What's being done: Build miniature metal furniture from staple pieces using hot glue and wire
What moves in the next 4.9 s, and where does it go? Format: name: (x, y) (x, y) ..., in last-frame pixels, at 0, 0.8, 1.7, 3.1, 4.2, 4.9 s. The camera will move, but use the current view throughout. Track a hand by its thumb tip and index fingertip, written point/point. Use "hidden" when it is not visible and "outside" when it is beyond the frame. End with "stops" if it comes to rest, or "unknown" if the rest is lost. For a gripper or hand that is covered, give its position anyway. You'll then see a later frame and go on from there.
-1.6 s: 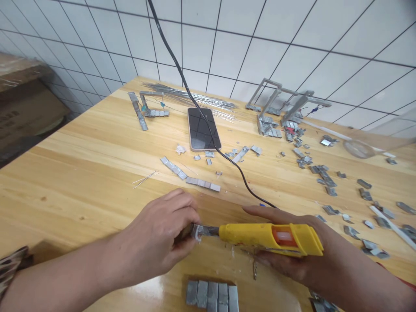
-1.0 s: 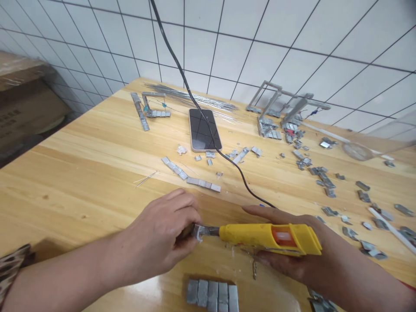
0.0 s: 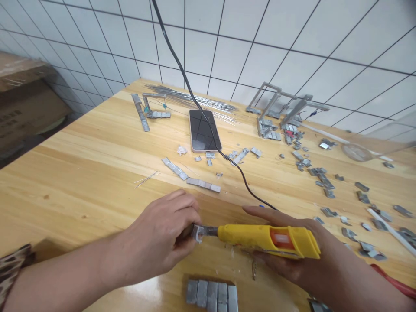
yellow hot glue gun: (265, 239) (265, 240) (265, 241) (252, 241) stops
right hand: (257, 251)/(241, 215) (256, 249)/(241, 213) (259, 252)/(243, 215) (247, 254)/(230, 213) (247, 248)/(231, 211) (249, 253)/(232, 213)

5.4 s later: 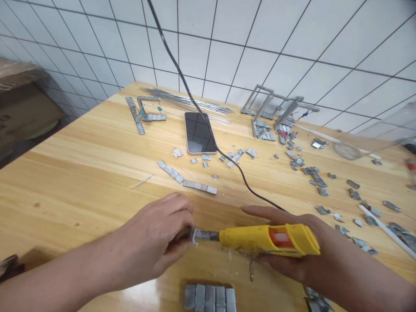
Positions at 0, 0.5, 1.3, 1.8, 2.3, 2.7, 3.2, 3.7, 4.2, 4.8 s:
yellow hot glue gun: (265, 239) (269, 238) (279, 265) (273, 271) (278, 254) (272, 238) (268, 236) stops
left hand: (188, 232)/(196, 239) (191, 239)/(199, 236) (193, 232)/(199, 238) (193, 232)/(201, 239) (189, 236)/(198, 242) (198, 234)/(198, 237) (190, 235)/(195, 245) stops
right hand: (262, 252)/(241, 214) (266, 250)/(247, 216) (281, 257)/(253, 223) (280, 261)/(255, 223) (274, 254)/(253, 220) (265, 256)/(246, 218) (261, 251)/(243, 216) (264, 249)/(243, 213) (262, 250)/(241, 213) (265, 251)/(242, 213)

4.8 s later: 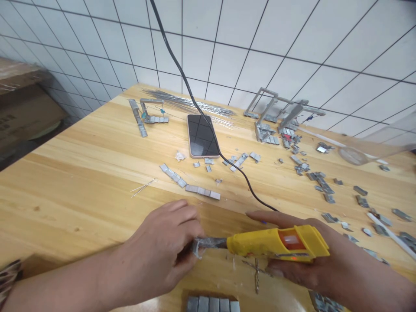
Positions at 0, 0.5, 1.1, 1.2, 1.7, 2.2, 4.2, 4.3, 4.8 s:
yellow hot glue gun: (273, 243) (272, 243) (268, 245) (267, 245) (268, 242) (276, 241) hidden (279, 240) (284, 240)
left hand: (192, 242)/(199, 251) (192, 242)/(197, 251) (201, 241)/(200, 245) (202, 240)/(200, 244) (194, 240)/(199, 250) (193, 242)/(201, 250) (196, 240)/(201, 250) stops
right hand: (271, 261)/(246, 220) (264, 266)/(244, 219) (264, 267)/(243, 221) (262, 268)/(242, 223) (262, 266)/(243, 220) (270, 264)/(248, 219) unknown

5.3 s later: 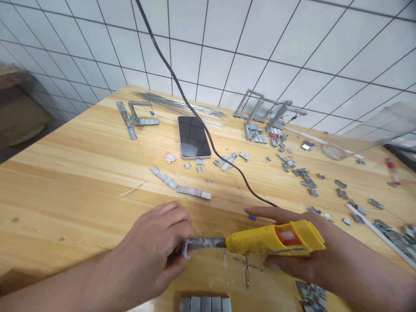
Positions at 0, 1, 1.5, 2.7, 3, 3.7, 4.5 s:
yellow hot glue gun: (270, 238) (280, 237) (281, 234) (280, 235) (276, 237) (275, 240) (274, 241)
right hand: (267, 259)/(246, 216) (281, 259)/(253, 213) (275, 255)/(249, 210) (276, 253)/(250, 211) (276, 255)/(250, 213) (275, 261)/(249, 215) (269, 254)/(248, 210)

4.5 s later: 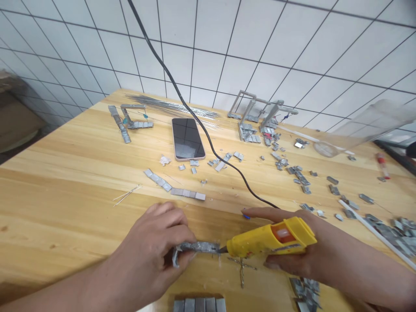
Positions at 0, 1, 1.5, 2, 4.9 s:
yellow hot glue gun: (267, 239) (278, 233) (266, 239) (268, 238) (269, 243)
right hand: (262, 253)/(242, 210) (271, 255)/(245, 211) (268, 260)/(241, 215) (271, 261)/(243, 216) (268, 261)/(244, 220)

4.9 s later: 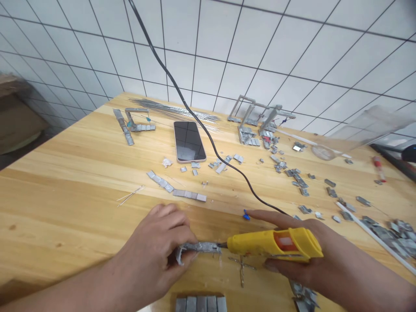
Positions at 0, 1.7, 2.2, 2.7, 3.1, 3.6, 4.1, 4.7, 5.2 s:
yellow hot glue gun: (269, 244) hidden (269, 246) (270, 245) (296, 224) (288, 230) (287, 243) (288, 247) (278, 299)
L-shaped staple strip piece: (187, 246) (187, 246) (187, 247) (187, 247) (182, 242) (166, 223) (169, 218) (162, 200) (164, 218)
left hand: (189, 243)/(195, 251) (189, 244)/(194, 253) (189, 247)/(193, 254) (181, 249)/(190, 252) (177, 245)/(181, 247) (178, 234)/(169, 226) (181, 240)/(170, 223) (168, 216)/(174, 208) (170, 237)/(174, 224)

